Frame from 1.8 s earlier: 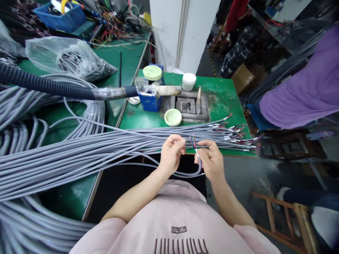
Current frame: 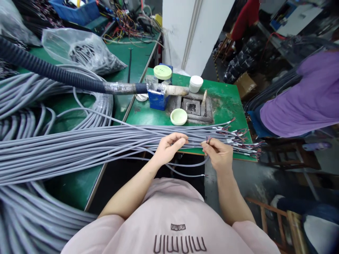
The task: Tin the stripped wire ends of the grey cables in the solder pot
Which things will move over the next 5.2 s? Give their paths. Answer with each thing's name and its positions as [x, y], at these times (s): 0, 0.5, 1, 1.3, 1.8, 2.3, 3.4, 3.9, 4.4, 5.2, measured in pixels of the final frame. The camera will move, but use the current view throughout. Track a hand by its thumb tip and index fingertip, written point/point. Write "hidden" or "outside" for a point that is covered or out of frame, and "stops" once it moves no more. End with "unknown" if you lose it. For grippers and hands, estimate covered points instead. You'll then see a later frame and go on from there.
grey cable with stripped wire ends: [198, 164] [205, 159] [195, 145] [194, 145] [196, 141] [199, 133] [199, 134] [200, 143] [193, 163] [191, 164]
left hand: [185, 140]/[186, 143] [171, 131]/[169, 137] [168, 133]/[166, 139] [168, 133]/[167, 139] [167, 133]/[165, 138] [168, 133]/[166, 138] [168, 133]/[166, 137] [168, 133]/[167, 137] [191, 139]/[190, 135] [188, 142]/[184, 133]
right hand: [203, 144]/[203, 148] [209, 134]/[209, 139] [180, 114]/[182, 117] [179, 115]/[180, 118] [183, 110]/[185, 113] [198, 103]/[199, 105] [196, 106]/[197, 107] [201, 115]/[203, 121] [191, 137]/[192, 141] [194, 141]/[196, 130]

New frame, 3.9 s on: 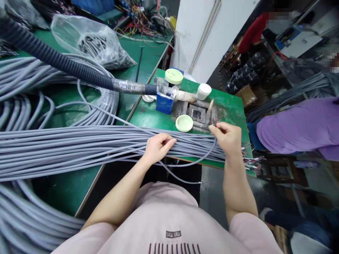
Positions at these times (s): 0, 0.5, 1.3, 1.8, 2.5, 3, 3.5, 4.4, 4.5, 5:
grey cable with stripped wire ends: [207, 155] [199, 177] [197, 177] [195, 179] [189, 177] [189, 176] [217, 147] [195, 138] [194, 138] [200, 125]
left hand: [175, 140]/[172, 144] [200, 152]/[197, 146] [196, 153]/[193, 144] [201, 159]/[201, 159] [191, 154]/[191, 155] [191, 151]/[194, 148] [201, 186]/[211, 183] [190, 158]/[200, 152] stops
right hand: [211, 126]/[211, 132] [200, 148]/[199, 153] [203, 153]/[204, 141] [202, 152]/[200, 150] [206, 147]/[204, 149] [196, 156]/[187, 156] [221, 121]/[218, 114] [190, 114]/[188, 115] [189, 114]/[187, 116] [205, 104]/[202, 106]

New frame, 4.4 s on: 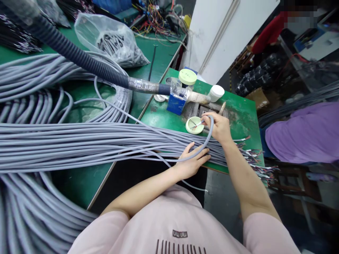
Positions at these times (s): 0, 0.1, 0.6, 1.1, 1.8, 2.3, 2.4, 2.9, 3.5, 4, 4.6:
grey cable with stripped wire ends: [207, 142] [207, 142] [214, 129] [205, 122] [202, 123] [204, 123] [210, 125] [243, 159] [215, 200] [216, 211] [218, 215]
left hand: [199, 161]/[210, 156] [199, 161]/[210, 156] [201, 161]/[210, 156] [202, 155]/[211, 152] [204, 157]/[211, 153] [206, 157]/[213, 151] [211, 158]/[216, 147] [216, 158]/[216, 144] [219, 178]/[218, 177] [213, 178]/[218, 178] [219, 179]/[210, 187]
right hand: [204, 116]/[201, 117] [203, 117]/[200, 118] [221, 107]/[217, 108] [228, 102]/[222, 106] [223, 105]/[218, 106] [225, 104]/[219, 107] [230, 104]/[224, 106] [248, 135]/[240, 130] [220, 191]/[214, 190] [215, 196]/[208, 197] [215, 196]/[217, 196]

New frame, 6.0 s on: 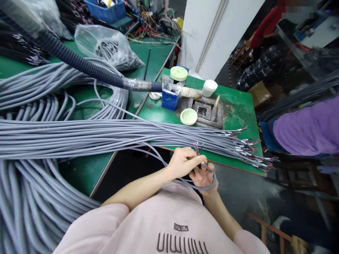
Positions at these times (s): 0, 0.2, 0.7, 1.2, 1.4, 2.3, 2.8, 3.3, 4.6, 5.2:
grey cable with stripped wire ends: [208, 188] [208, 189] [211, 202] [190, 180] stops
grey cable with stripped wire ends: hidden hidden hidden hidden hidden [206, 151] [222, 157] [214, 166] [201, 175] [201, 176]
left hand: [206, 156]/[201, 167] [206, 156]/[200, 167] [210, 160]/[203, 176] [189, 154]/[190, 147] [186, 155]/[188, 146] [198, 194]/[207, 192] [186, 180]/[187, 176] [208, 196]/[210, 188] [204, 149]/[201, 148] [201, 150]/[200, 150]
right hand: [209, 171]/[200, 163] [210, 172]/[202, 165] [213, 185]/[211, 181] [206, 185]/[203, 178] [187, 181]/[182, 174] [232, 154]/[226, 148] [256, 163]/[243, 157] [245, 160]/[232, 160] [205, 156]/[198, 157] [202, 162]/[196, 162]

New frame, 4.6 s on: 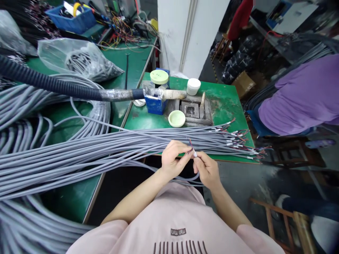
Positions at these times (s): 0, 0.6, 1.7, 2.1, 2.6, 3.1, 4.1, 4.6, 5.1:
grey cable with stripped wire ends: [194, 178] [194, 180] [187, 160] [189, 151] [190, 148] [194, 135] [192, 133] [192, 133] [198, 136]
left hand: [193, 152]/[190, 151] [189, 153]/[189, 153] [189, 143]/[188, 145] [173, 139]/[171, 133] stops
right hand: [196, 157]/[189, 159] [194, 164]/[188, 165] [193, 143]/[190, 141] [182, 115]/[184, 120] [176, 117]/[178, 120] [188, 103]/[189, 106] [194, 107]/[195, 109] [194, 107]/[194, 109] [197, 105]/[201, 110]

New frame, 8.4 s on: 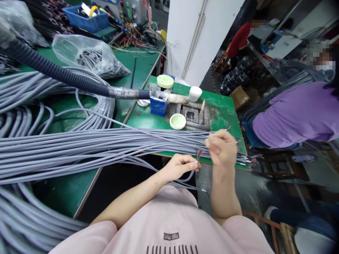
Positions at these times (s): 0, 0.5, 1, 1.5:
left hand: [200, 164]/[199, 167] [196, 155]/[193, 160] [195, 160]/[194, 164] [190, 158]/[191, 163]
right hand: [211, 137]/[215, 141] [191, 146]/[191, 143] [193, 150]/[196, 147] [191, 146]/[195, 146]

